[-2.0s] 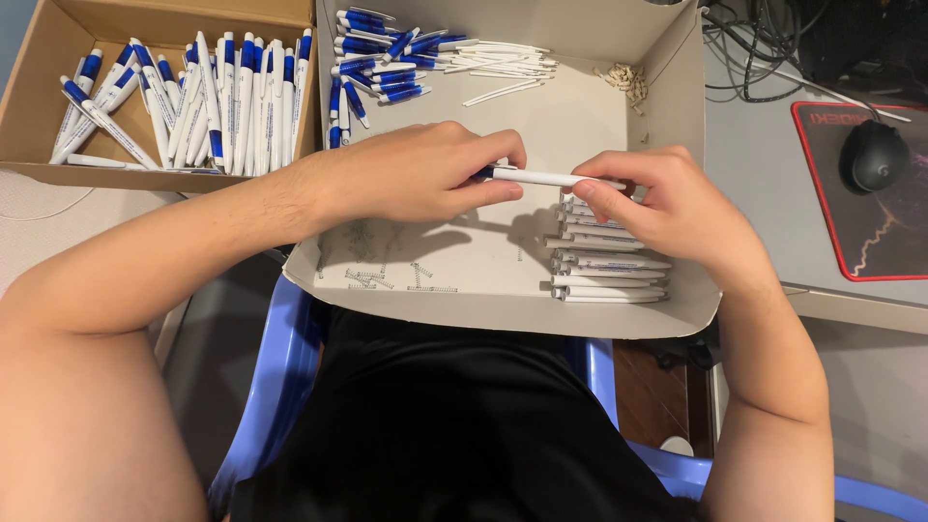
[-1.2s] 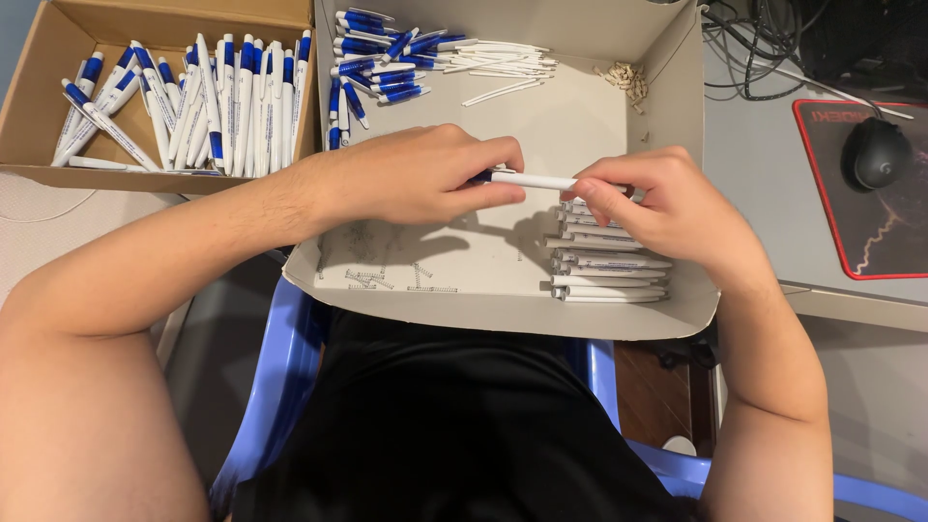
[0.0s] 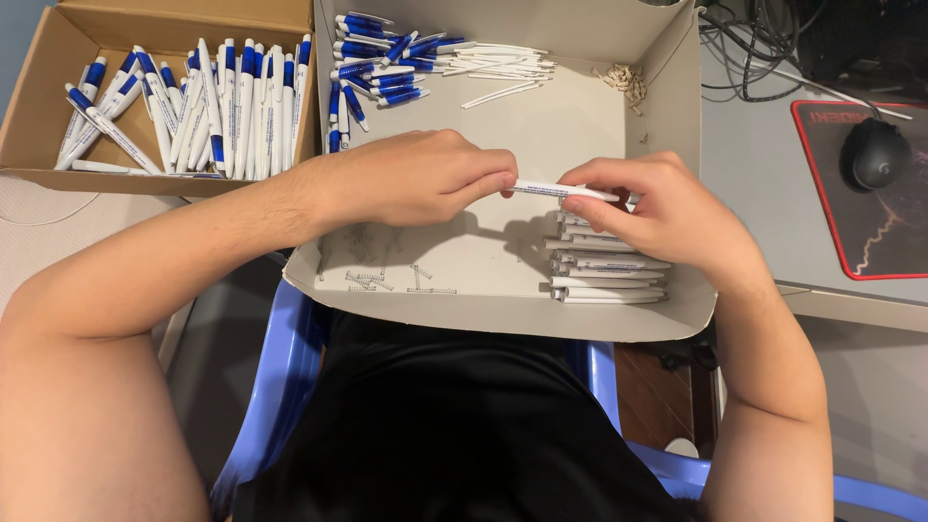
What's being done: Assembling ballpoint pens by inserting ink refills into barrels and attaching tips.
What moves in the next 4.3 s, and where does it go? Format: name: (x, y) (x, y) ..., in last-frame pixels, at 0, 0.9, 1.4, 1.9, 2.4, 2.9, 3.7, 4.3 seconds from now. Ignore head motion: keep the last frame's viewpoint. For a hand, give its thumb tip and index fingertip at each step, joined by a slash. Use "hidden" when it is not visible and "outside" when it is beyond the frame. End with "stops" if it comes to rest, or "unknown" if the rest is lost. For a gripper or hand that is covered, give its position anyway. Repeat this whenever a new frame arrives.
left hand: (500, 174)/(502, 198) (509, 199)/(504, 200) (504, 182)/(504, 198) (504, 185)/(504, 205) (507, 196)/(496, 207) (508, 204)/(496, 209) (513, 210)/(511, 206) (508, 197)/(499, 209)
right hand: (571, 197)/(552, 196) (579, 188)/(566, 215) (563, 200)/(578, 235) (564, 210)/(545, 195) (566, 208)/(554, 221) (567, 194)/(577, 241) (574, 187)/(591, 248) (573, 199)/(551, 215)

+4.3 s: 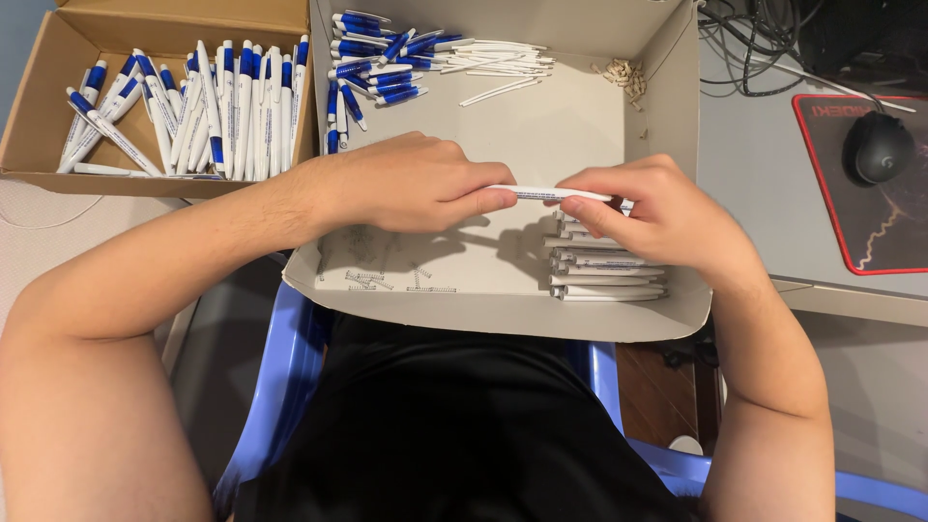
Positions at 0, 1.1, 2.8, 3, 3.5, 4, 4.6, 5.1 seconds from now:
white pen with blue top: (532, 193) (531, 191) (223, 71) (244, 114) (265, 106) hidden hidden hidden
left hand: (505, 194)/(498, 207) (504, 200)/(506, 201) (205, 46)/(224, 39) (216, 65)/(246, 83) (265, 133)/(256, 75) (355, 67)/(353, 64) (465, 99)/(465, 99) (454, 92)/(447, 92)
right hand: (570, 196)/(549, 212) (580, 190)/(567, 226) (561, 232)/(572, 247) (562, 233)/(570, 247) (562, 233)/(571, 249) (561, 234)/(572, 250) (562, 234)/(568, 248) (563, 224)/(573, 241)

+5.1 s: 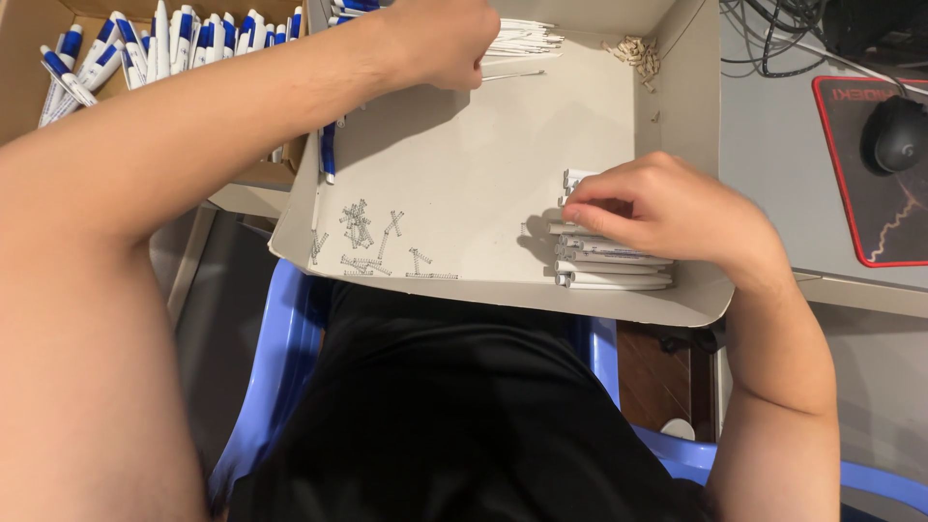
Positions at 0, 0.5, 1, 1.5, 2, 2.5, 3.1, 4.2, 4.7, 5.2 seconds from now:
thin white ink refill: (496, 77) (612, 168) (620, 152) (620, 138) (609, 155) (592, 167) (592, 174) (496, 196) stops
small metal spring: (522, 231) (522, 231) (522, 231) (530, 189) (540, 135) (553, 155) hidden hidden (516, 187) (519, 187)
left hand: (457, 65)/(449, 65) (518, 172)/(517, 179) (499, 195)/(507, 199) (524, 220)/(517, 221) (520, 135)/(523, 119) (533, 154)/(536, 134) (590, 187)/(590, 183) (500, 187)/(512, 195) (505, 208)/(492, 214) (504, 202)/(487, 216)
right hand: (571, 211)/(581, 228) (591, 170)/(547, 166) (602, 155)/(597, 198) (610, 144)/(633, 201) (615, 162)/(614, 190) (598, 175)/(598, 206) (597, 178)/(600, 209) (627, 167)/(616, 185) (630, 169)/(626, 186) (612, 165)/(618, 172)

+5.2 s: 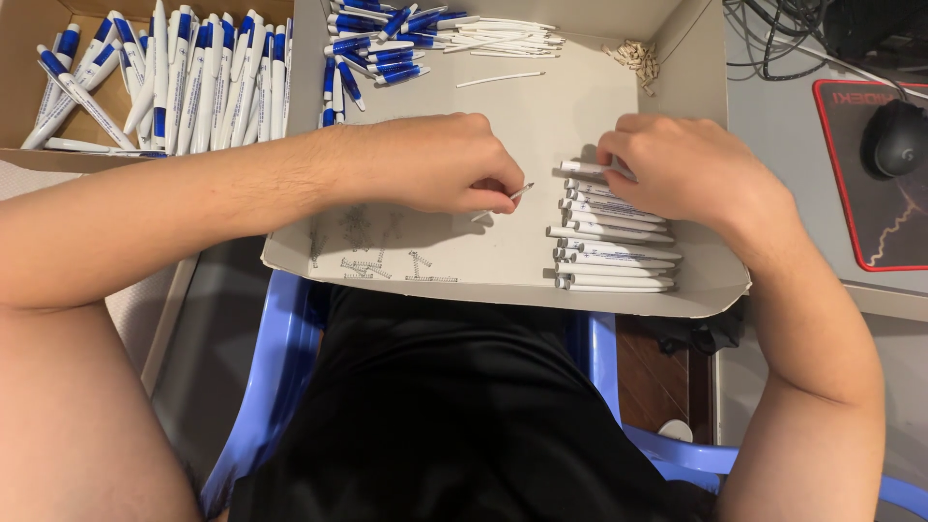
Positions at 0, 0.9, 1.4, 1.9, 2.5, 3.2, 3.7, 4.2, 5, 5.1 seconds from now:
thin white ink refill: (503, 202) (517, 160) (523, 144) hidden hidden hidden hidden hidden hidden hidden
small metal spring: (522, 190) (543, 159) hidden hidden hidden hidden hidden hidden hidden hidden
white pen barrel: (602, 170) (623, 157) (587, 165) (583, 157) (572, 171) (567, 174) (562, 179) (551, 197) (560, 199) (562, 198)
blue pen top with white clip: hidden hidden hidden (326, 163) (326, 163) (343, 184) (363, 173) (452, 157) (540, 220) (540, 220)
left hand: (506, 204)/(489, 219) (519, 165)/(487, 170) (551, 178)/(559, 128) (394, 80)/(401, 73) (296, 105)/(308, 136) (323, 162)/(321, 159) (327, 146)/(329, 163) (434, 159)/(437, 158) (531, 223)/(544, 215) (530, 222)/(547, 215)
right hand: (615, 168)/(621, 175) (635, 173)/(633, 158) (594, 175)/(592, 167) (589, 174)/(592, 172) (574, 192)/(565, 177) (570, 195)/(565, 188) (566, 197)/(565, 192) (557, 212)/(544, 197) (557, 218)/(554, 216) (564, 216)/(558, 210)

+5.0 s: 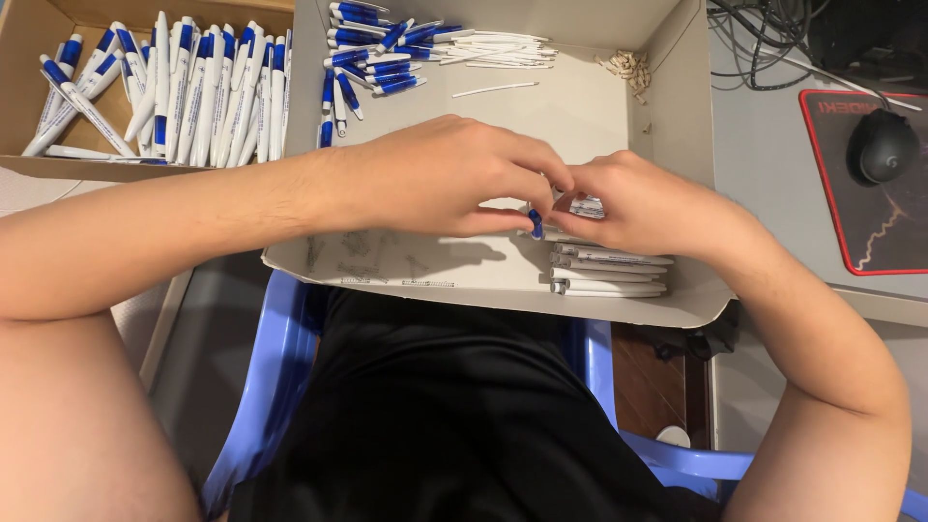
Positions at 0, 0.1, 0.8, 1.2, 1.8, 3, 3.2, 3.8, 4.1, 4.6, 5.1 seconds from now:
white pen barrel: (555, 203) (557, 202) (543, 197) (550, 199) hidden (532, 158) (524, 152) (530, 164) (532, 160) (537, 138) (604, 132)
blue pen top with white clip: (535, 222) (535, 222) (530, 213) (532, 215) (506, 212) hidden hidden hidden hidden (490, 157) hidden
small beige plastic pen insert: hidden hidden hidden hidden hidden (581, 139) (589, 138) (573, 144) (573, 137) (566, 79) (601, 73)
left hand: (527, 226)/(540, 218) (525, 225)/(542, 218) (522, 216)/(513, 214) (526, 222)/(530, 219) (502, 212)/(511, 214) (500, 168)/(496, 168) (492, 165)/(490, 163) (498, 175)/(493, 171) (497, 174)/(494, 173) (519, 166)/(508, 159) (479, 164)/(510, 151)
right hand: (552, 222)/(550, 221) (560, 220)/(553, 214) (648, 117)/(649, 123) (661, 112)/(661, 127) (631, 122)/(645, 118) (590, 142)/(593, 139) (596, 130)/(601, 138) (578, 140)/(575, 147) (577, 135)/(587, 130) (552, 159)/(576, 74) (595, 111)/(601, 69)

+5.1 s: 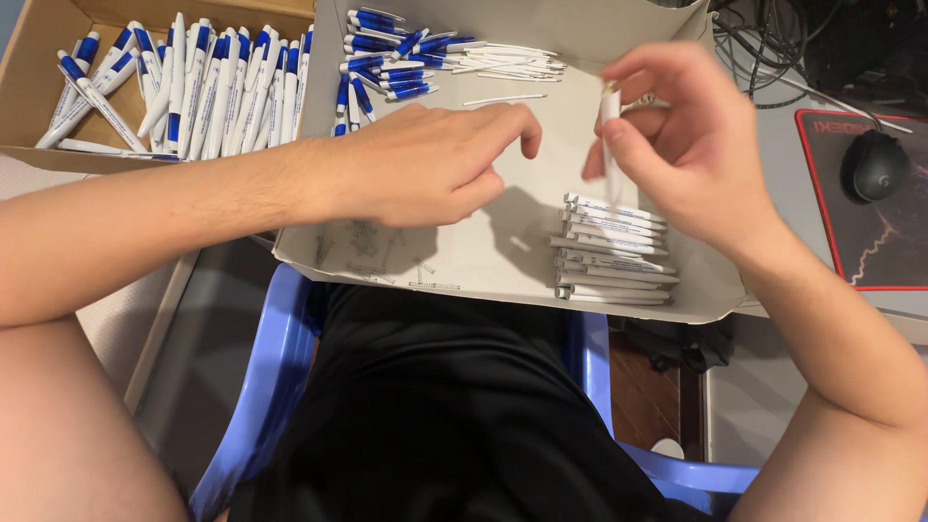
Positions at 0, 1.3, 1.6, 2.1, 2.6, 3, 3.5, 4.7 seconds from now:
white pen barrel: (610, 142) (591, 171) (582, 175) (585, 180) (579, 188) (583, 181) (568, 159) (547, 169)
blue pen top with white clip: hidden (501, 149) (505, 155) (506, 166) (500, 175) (502, 168) (516, 149) hidden
small beige plastic pen insert: (609, 86) (541, 157) (531, 164) hidden hidden hidden hidden hidden
left hand: (489, 170)/(518, 158) (515, 174)/(513, 146) (518, 183)/(517, 150) (515, 189)/(516, 157) (510, 194)/(513, 174) (524, 192)/(524, 171) (532, 164)/(525, 157) (498, 172)/(496, 179)
right hand: (603, 122)/(609, 82) (568, 166)/(540, 156) (556, 171)/(540, 162) (551, 178)/(538, 151) (540, 194)/(545, 161) (539, 185)/(552, 163) (548, 156)/(560, 143) (590, 172)/(571, 181)

